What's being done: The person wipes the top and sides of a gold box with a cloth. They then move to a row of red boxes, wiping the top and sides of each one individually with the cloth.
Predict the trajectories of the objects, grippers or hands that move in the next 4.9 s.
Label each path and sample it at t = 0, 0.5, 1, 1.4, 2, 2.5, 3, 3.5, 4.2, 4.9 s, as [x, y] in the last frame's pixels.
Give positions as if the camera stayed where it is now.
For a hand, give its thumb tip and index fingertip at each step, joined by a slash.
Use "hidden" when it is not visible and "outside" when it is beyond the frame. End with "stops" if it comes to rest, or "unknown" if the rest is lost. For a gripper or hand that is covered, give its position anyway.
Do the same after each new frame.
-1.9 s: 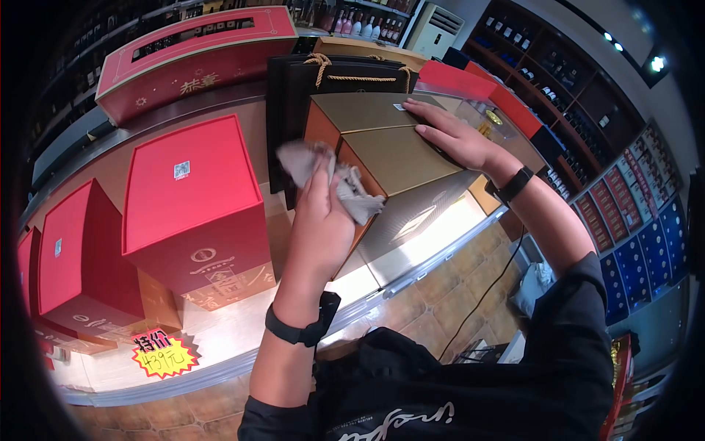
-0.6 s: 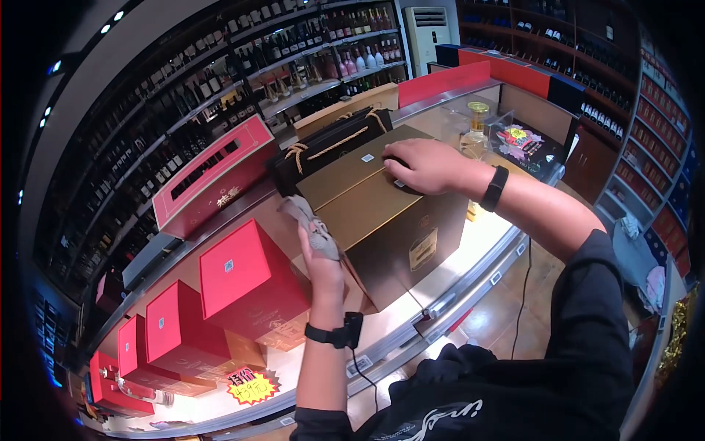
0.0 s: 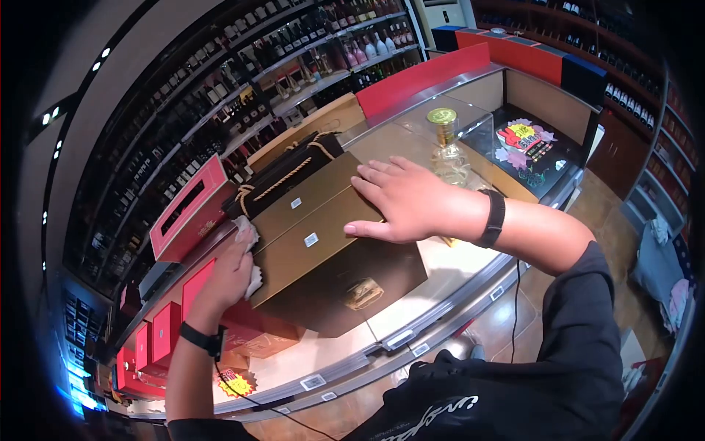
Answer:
gray cleaning cloth: [250, 254] [262, 236] [322, 195] [382, 165] [526, 248] [516, 238] [487, 247] [427, 194] [382, 184] [379, 180]
left hand: [247, 253]/[250, 233] [267, 232]/[267, 214] [332, 187]/[328, 170] [396, 167]/[390, 162] [521, 269]/[524, 250] [485, 285]/[487, 267] [429, 178]/[421, 172] [348, 190]/[322, 175] stops
right hand: [355, 227]/[362, 176] [363, 219]/[368, 177] [458, 232]/[460, 201] [477, 267]/[473, 248] [497, 321]/[478, 296] [511, 251]/[502, 222] [483, 252]/[469, 246] [423, 200]/[403, 200] [378, 184]/[372, 201] [378, 179]/[361, 189]

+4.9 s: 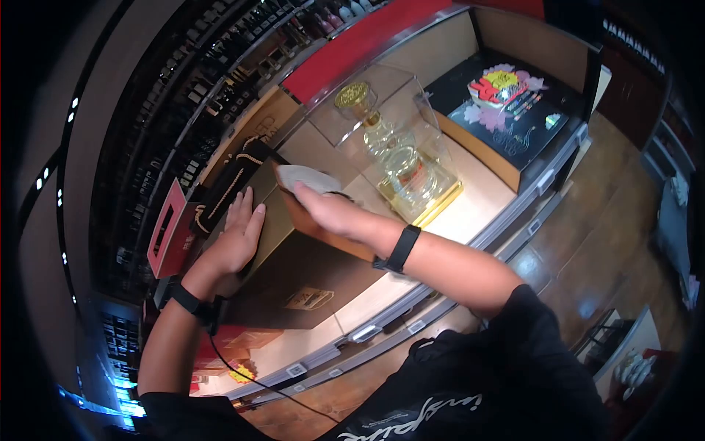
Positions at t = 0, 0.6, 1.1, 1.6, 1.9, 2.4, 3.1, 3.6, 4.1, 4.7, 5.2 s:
gray cleaning cloth: [307, 180] [352, 224] [353, 241] [334, 373] [274, 379] [278, 381] [296, 411] [295, 403] [235, 367] [262, 357] [275, 342]
left hand: [262, 209]/[248, 189] [262, 203]/[245, 189] [253, 338]/[241, 302] [294, 402]/[289, 373] [282, 398]/[281, 383] [269, 390]/[273, 391] [288, 415]/[289, 410] [296, 412]/[295, 394] [234, 387]/[233, 381] [258, 380]/[257, 367] [277, 374]/[271, 358]
right hand: [297, 183]/[295, 189] [334, 205]/[331, 221] [380, 244]/[353, 212] [331, 362]/[333, 359] [273, 400]/[278, 396] [285, 383]/[287, 378] [304, 405]/[292, 392] [301, 400]/[290, 393] [255, 392]/[251, 374] [272, 367]/[269, 350] [278, 359]/[276, 340]

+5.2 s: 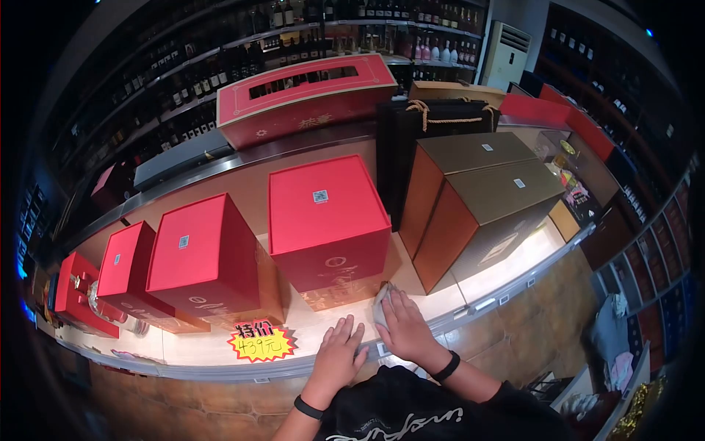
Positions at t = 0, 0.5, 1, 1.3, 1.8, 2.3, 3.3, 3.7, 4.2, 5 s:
gray cleaning cloth: [384, 303] [386, 301] [394, 310] [395, 311] [395, 310] [394, 310] [392, 302] [392, 303] [367, 317] [327, 327]
left hand: [366, 350]/[362, 326] [369, 347]/[362, 326] [367, 344]/[363, 326] [367, 346]/[363, 326] [366, 345]/[362, 327] [366, 345]/[362, 326] [366, 346]/[361, 326] [366, 346]/[361, 327] [356, 359]/[353, 348] [326, 370]/[326, 361]
right hand: [380, 326]/[387, 300] [389, 323]/[391, 300] [392, 335]/[400, 312] [393, 336]/[400, 312] [393, 334]/[401, 312] [391, 335]/[400, 312] [389, 326]/[398, 300] [394, 331]/[393, 310] [375, 346]/[364, 329] [337, 355]/[324, 339]

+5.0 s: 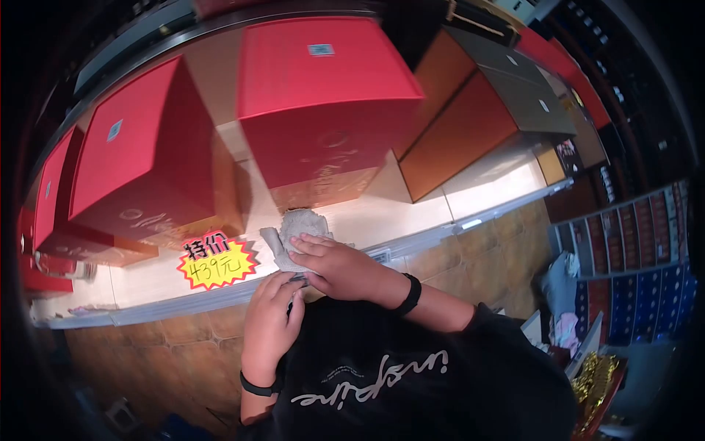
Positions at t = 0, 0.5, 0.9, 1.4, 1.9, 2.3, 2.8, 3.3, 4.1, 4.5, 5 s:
gray cleaning cloth: [298, 238] [391, 213] [383, 168] [389, 129] hidden hidden hidden [386, 140] [451, 19] [303, 52] [273, 41]
left hand: [301, 296]/[300, 285] [350, 272]/[342, 250] [351, 276]/[339, 249] [348, 282]/[335, 251] [347, 286]/[336, 252] [346, 285]/[334, 252] [347, 278]/[336, 252] [349, 274]/[339, 252] [269, 179]/[215, 120] [247, 84]/[232, 47] [240, 80]/[223, 38]
right hand: [311, 275]/[294, 255] [396, 244]/[387, 220] [373, 198]/[369, 181] [353, 146]/[356, 147] [342, 137]/[347, 139] [336, 132]/[340, 133] [340, 140]/[342, 139] [356, 167]/[357, 163] [435, 105]/[447, 44] [287, 131]/[282, 92] [253, 87]/[248, 54]

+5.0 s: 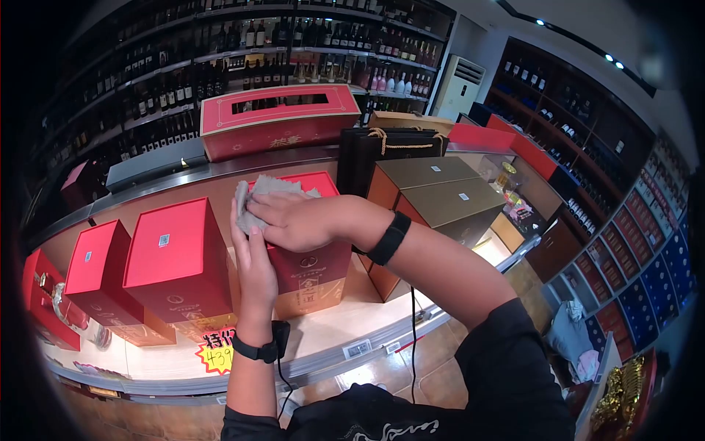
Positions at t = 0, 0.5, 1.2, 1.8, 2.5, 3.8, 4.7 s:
gray cleaning cloth: [268, 198] [289, 186] [302, 179] [369, 234] [339, 309] [342, 321] [346, 323]
left hand: [253, 226]/[239, 196] [253, 234]/[252, 203] [286, 214]/[281, 211] [362, 268]/[368, 256] [411, 356]/[419, 344] [407, 362]/[418, 356] [399, 362]/[406, 358]
right hand: [260, 230]/[253, 204] [279, 212]/[277, 186] [311, 196]/[314, 184] [376, 230]/[363, 224] [351, 325]/[350, 319] [342, 322]/[339, 315] [343, 318]/[337, 310]

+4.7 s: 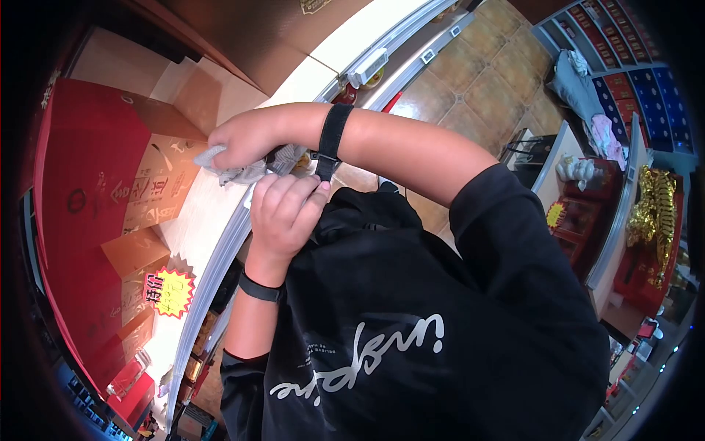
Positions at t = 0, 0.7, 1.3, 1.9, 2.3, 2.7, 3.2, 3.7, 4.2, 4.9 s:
gray cleaning cloth: [232, 166] [232, 165] [214, 167] [216, 169] [215, 168] [211, 139] [191, 148] [144, 164] [138, 178] hidden
left hand: [321, 195]/[326, 187] [314, 183]/[320, 173] [320, 168]/[326, 148] [318, 160]/[323, 140] [320, 164]/[328, 137] [290, 172]/[282, 134] [202, 229]/[190, 209] [323, 225]/[307, 182] [319, 217]/[308, 175] unknown
right hand: [215, 170]/[217, 156] [207, 157]/[214, 153] [213, 170]/[230, 165] [229, 170]/[231, 170] [236, 180]/[227, 170] [218, 135]/[214, 148] [204, 98]/[171, 113] [127, 105]/[111, 98] [140, 180]/[126, 149] unknown

